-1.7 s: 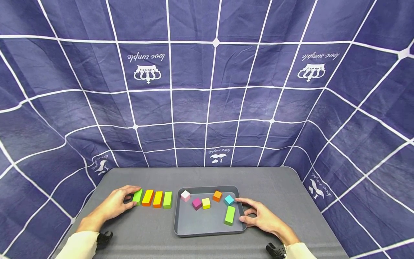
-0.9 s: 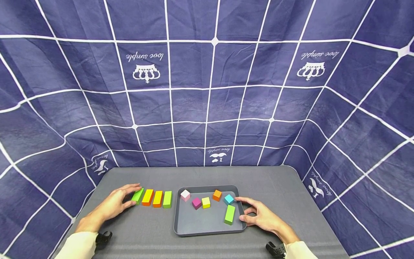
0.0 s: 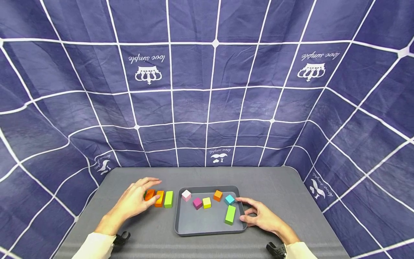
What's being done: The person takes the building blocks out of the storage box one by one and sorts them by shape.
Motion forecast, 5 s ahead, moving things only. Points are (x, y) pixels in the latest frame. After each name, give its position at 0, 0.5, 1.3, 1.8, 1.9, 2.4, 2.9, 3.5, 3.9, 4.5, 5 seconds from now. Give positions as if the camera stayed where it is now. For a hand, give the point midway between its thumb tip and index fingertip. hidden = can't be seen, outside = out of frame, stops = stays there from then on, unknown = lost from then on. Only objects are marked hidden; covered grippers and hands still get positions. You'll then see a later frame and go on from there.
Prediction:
left hand: (156, 192) (170, 195) (192, 198) (207, 203) (210, 204) (220, 211) (227, 217) (230, 220) (230, 220) (230, 220) (226, 217)

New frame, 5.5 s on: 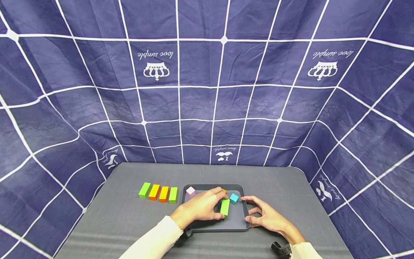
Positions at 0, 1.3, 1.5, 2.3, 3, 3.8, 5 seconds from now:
green rectangular block: (224, 207) (202, 200) (199, 198) (183, 193) (166, 190) (149, 188) (134, 186)
left hand: (224, 211) (202, 204) (199, 202) (181, 196) (164, 193) (147, 190) (131, 188)

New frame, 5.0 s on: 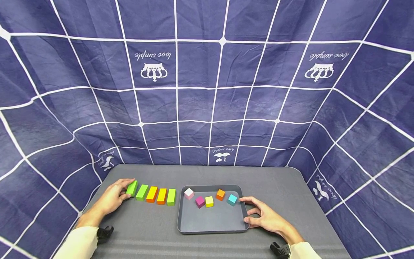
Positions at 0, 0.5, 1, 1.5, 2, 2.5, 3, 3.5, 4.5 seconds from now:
left hand: (128, 191) (129, 193) (129, 192) (140, 187) (158, 186) (180, 191) (188, 198) stops

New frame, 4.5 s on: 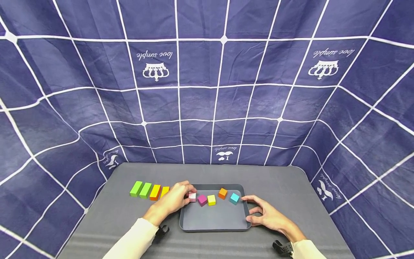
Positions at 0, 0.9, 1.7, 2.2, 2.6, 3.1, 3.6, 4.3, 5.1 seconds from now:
light pink cube: (192, 197) (188, 193) (177, 193) (171, 196) (170, 203) (171, 207) (170, 209) (171, 208) hidden
left hand: (190, 199) (185, 194) (175, 194) (168, 198) (167, 204) (168, 209) (170, 211) (170, 208) (192, 198)

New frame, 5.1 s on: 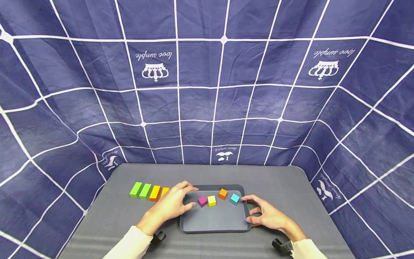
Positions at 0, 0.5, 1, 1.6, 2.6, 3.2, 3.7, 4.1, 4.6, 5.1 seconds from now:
magenta cube: (202, 201) (202, 201) (203, 199) (201, 200) (194, 199) (187, 200) (181, 202) (175, 202) (165, 203) (161, 206)
left hand: (193, 199) (205, 201) (202, 203) (201, 203) (194, 202) (187, 203) (181, 204) (173, 205) (163, 206) (158, 209)

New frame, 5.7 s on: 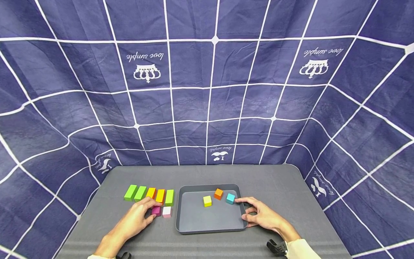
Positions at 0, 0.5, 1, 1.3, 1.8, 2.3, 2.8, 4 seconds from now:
left hand: (153, 214) (154, 214) (153, 212) (155, 209) (165, 204) (181, 202) (196, 201) (209, 206)

